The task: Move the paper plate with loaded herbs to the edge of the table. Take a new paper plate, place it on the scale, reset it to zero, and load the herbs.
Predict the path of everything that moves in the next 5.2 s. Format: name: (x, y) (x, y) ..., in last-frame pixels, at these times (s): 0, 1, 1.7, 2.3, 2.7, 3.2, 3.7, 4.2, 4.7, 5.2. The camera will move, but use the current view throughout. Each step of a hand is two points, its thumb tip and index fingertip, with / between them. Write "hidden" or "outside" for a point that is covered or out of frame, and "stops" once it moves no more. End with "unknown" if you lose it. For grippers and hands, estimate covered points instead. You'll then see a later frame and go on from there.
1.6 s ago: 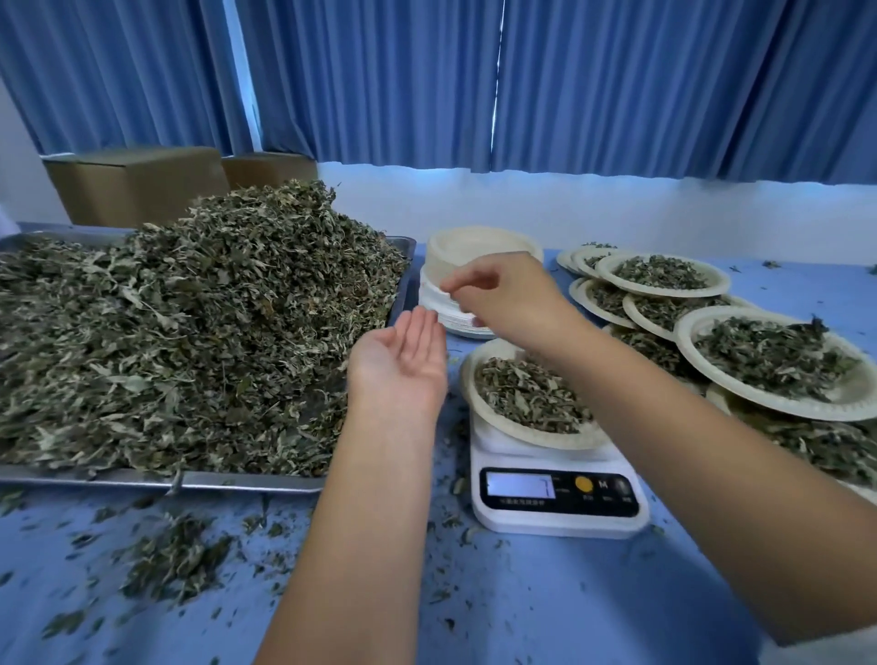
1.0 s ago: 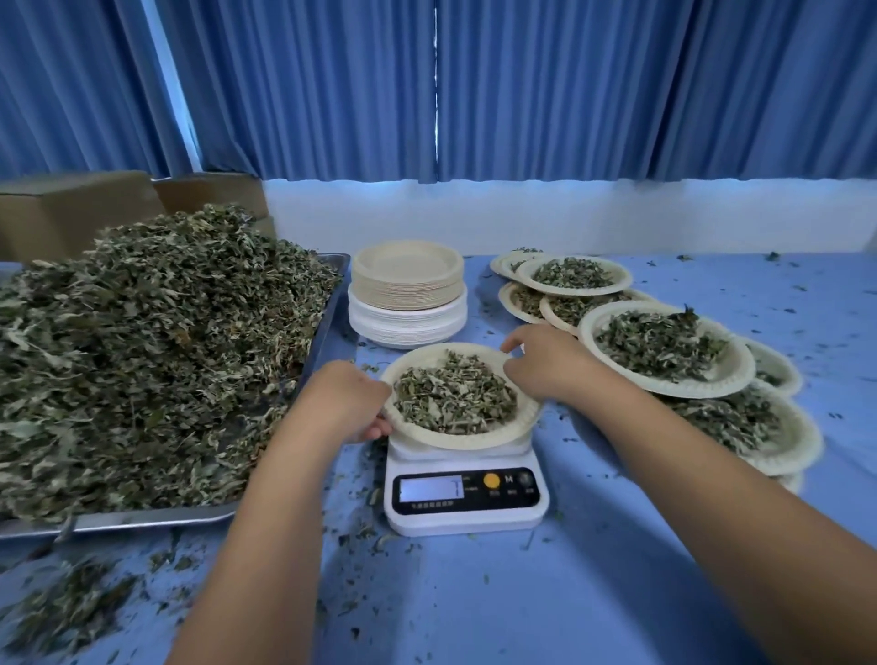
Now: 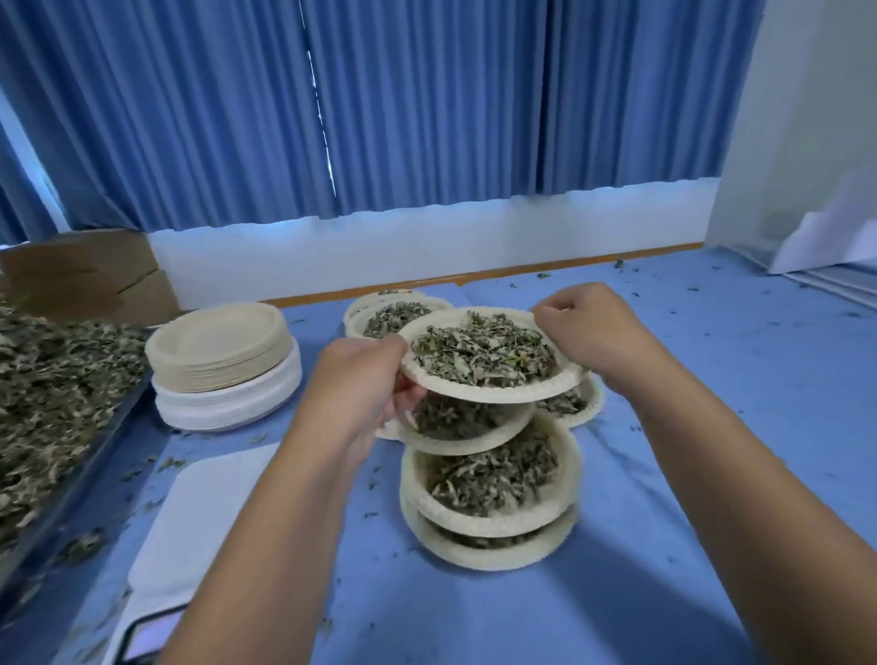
beige paper plate: (489, 354) (694, 403) (674, 403) (648, 386) (630, 374) stops
left hand: (405, 343)/(416, 352) (634, 401)/(660, 398) (643, 399)/(628, 404) (649, 389)/(637, 395) (639, 346)/(627, 353) (344, 335)/(359, 335) (68, 457)/(101, 457) (95, 442)/(120, 448) stops
right hand: (544, 308)/(541, 322) (744, 369)/(725, 374) (736, 377)/(719, 366) (713, 372)/(713, 357) (646, 355)/(627, 342) (376, 342)/(353, 350) (125, 433)/(125, 415) (189, 356)/(209, 363) (198, 342)/(206, 354) (187, 333)/(191, 347)

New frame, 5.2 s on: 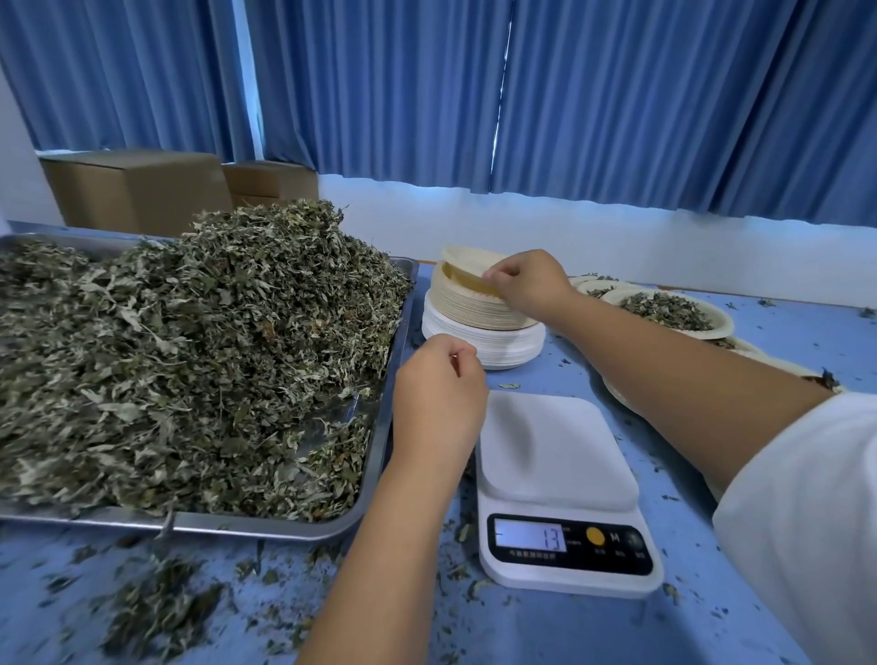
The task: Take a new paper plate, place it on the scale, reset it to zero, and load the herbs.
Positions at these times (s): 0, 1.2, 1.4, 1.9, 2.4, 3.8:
beige paper plate: (488, 270) (550, 428) stops
left hand: (460, 347)/(477, 357) (462, 391)/(459, 379) (465, 389)/(470, 390) (457, 379)/(446, 371) (460, 381)/(460, 380) (460, 374)/(472, 387)
right hand: (486, 271)/(484, 286) (605, 472)/(585, 473) (621, 449)/(594, 459) (654, 424)/(615, 420) (656, 416)/(628, 416) (646, 474)/(638, 524)

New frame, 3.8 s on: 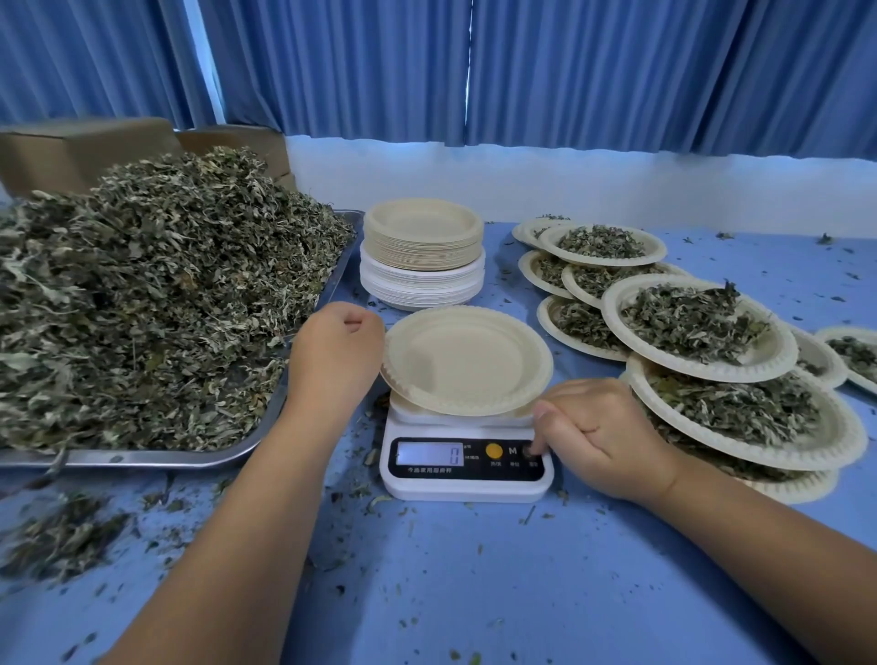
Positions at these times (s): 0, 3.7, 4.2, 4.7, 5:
handful of dried herbs: hidden (273, 313) (273, 309) (279, 276) (277, 273)
right hand: (537, 388)/(538, 439) (240, 300)/(244, 311) (235, 328)/(235, 292) (224, 270)/(246, 263) (224, 274)/(233, 252)

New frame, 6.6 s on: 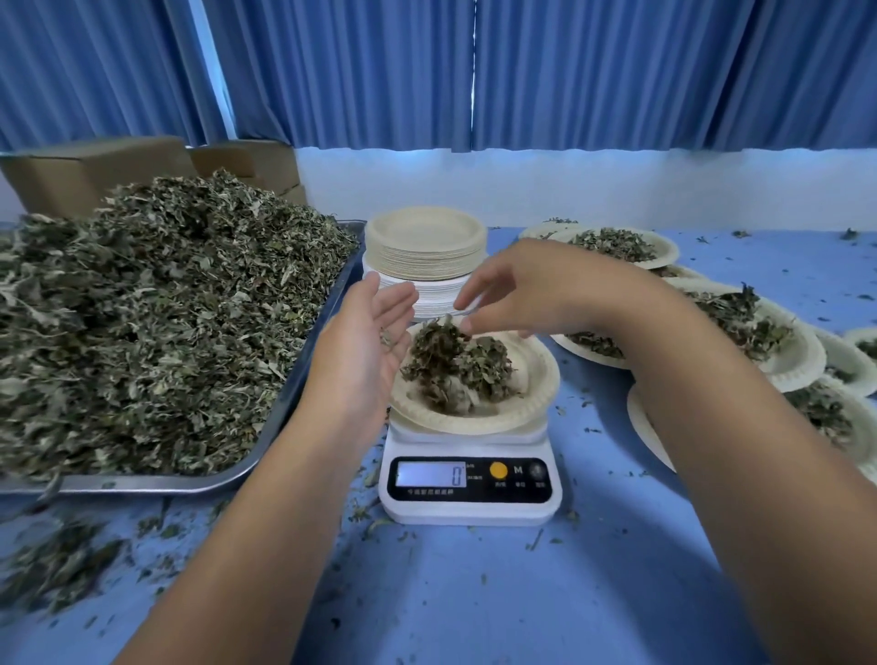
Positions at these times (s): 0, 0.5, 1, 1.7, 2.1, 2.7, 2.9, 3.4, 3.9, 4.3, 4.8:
small pinch of dried herbs: hidden hidden hidden hidden (222, 339) (231, 270) (307, 261) (443, 344) (453, 302) (457, 279) (463, 356)
left hand: (377, 278)/(414, 282) (380, 251)/(396, 243) (344, 276)/(368, 273) (284, 319)/(304, 295) unknown
right hand: (451, 324)/(448, 310) (453, 297)/(425, 299) (433, 319)/(425, 325) (213, 344)/(200, 301) (221, 353)/(208, 340) (230, 265)/(223, 251) (315, 259)/(306, 241) (433, 339)/(443, 326) (443, 301)/(455, 297) (440, 269)/(457, 272) (450, 345)/(461, 343)

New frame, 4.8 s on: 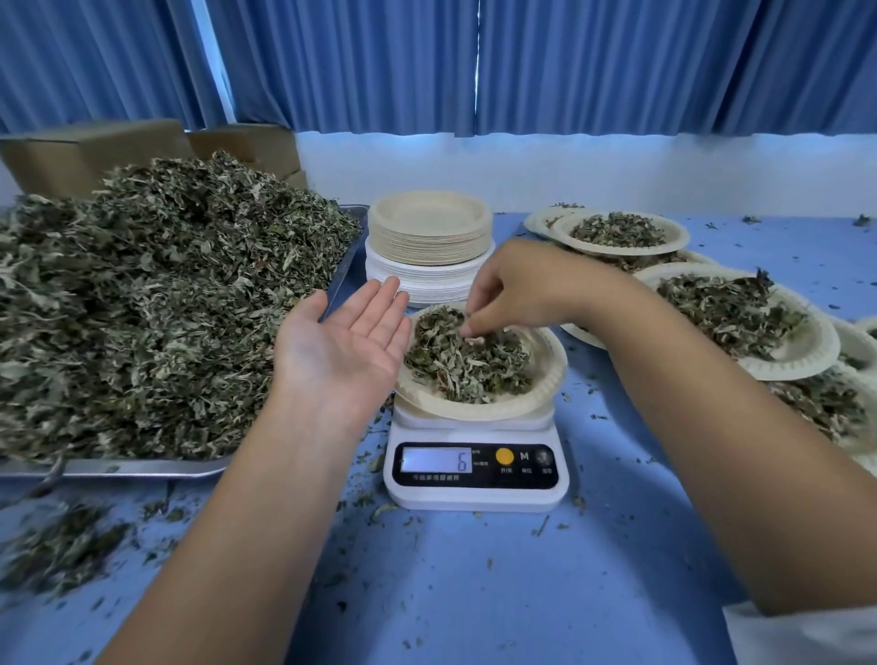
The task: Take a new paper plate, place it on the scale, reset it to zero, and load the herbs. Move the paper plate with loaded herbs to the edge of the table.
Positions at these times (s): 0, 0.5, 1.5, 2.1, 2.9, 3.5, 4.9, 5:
beige paper plate: (480, 361) (480, 361) (480, 361) (480, 361) (478, 359) (584, 256) (675, 242) (671, 244)
handful of dried herbs: (470, 361) (470, 361) (470, 361) (470, 361) (475, 357) (582, 253) (669, 241) (666, 242)
left hand: (331, 289)/(391, 281) (332, 289)/(392, 283) (304, 296)/(357, 280) (271, 326)/(281, 297) (379, 342)/(394, 324) (489, 268)/(495, 248) (586, 215)/(578, 208) (584, 209)/(574, 200)
right hand: (455, 330)/(467, 328) (454, 302)/(454, 302) (367, 298)/(367, 311) (313, 314)/(307, 321) (541, 318)/(525, 317) (660, 218)/(630, 225) (726, 190)/(703, 203) (696, 185)/(676, 196)

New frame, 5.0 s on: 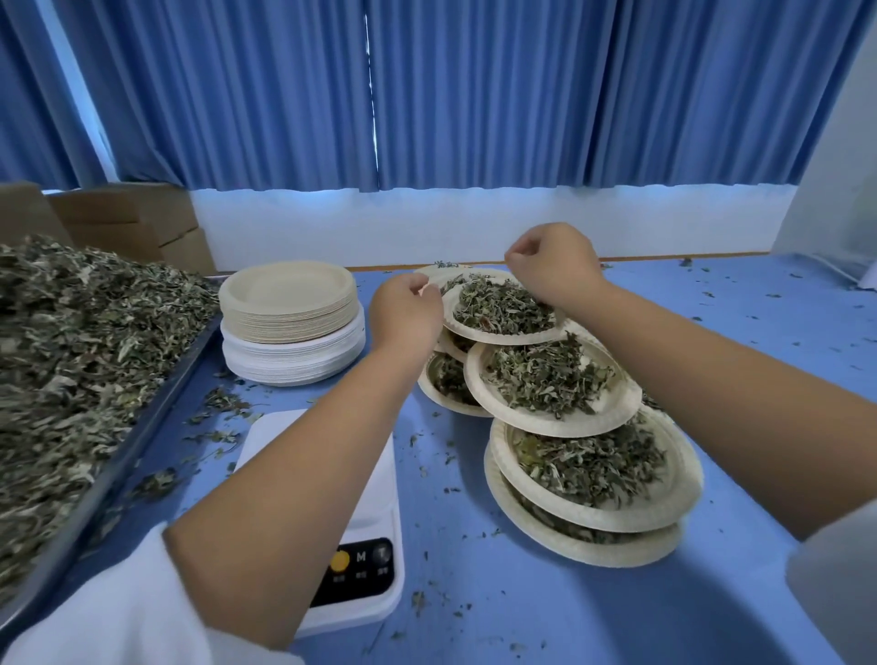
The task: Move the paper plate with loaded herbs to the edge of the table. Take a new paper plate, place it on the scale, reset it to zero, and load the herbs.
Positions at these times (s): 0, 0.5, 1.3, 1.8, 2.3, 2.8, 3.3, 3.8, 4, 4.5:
beige paper plate: (288, 288) (288, 288) (286, 282) (279, 285) (297, 409) (308, 451) (301, 456) stops
left hand: (425, 282)/(420, 271) (298, 297)/(299, 279) (235, 314)/(268, 285) (217, 316)/(253, 285) (230, 445)/(267, 422) (225, 458)/(247, 425) (175, 432)/(206, 414) (172, 439)/(196, 422) (164, 439)/(192, 420) (117, 437)/(146, 404)
right hand: (519, 256)/(505, 265) (339, 292)/(321, 289) (325, 293)/(306, 289) (292, 306)/(303, 300) (335, 451)/(331, 436) (339, 514)/(323, 479) (361, 475)/(347, 449) (378, 450)/(359, 444) (373, 452)/(354, 448) (220, 418)/(221, 422)

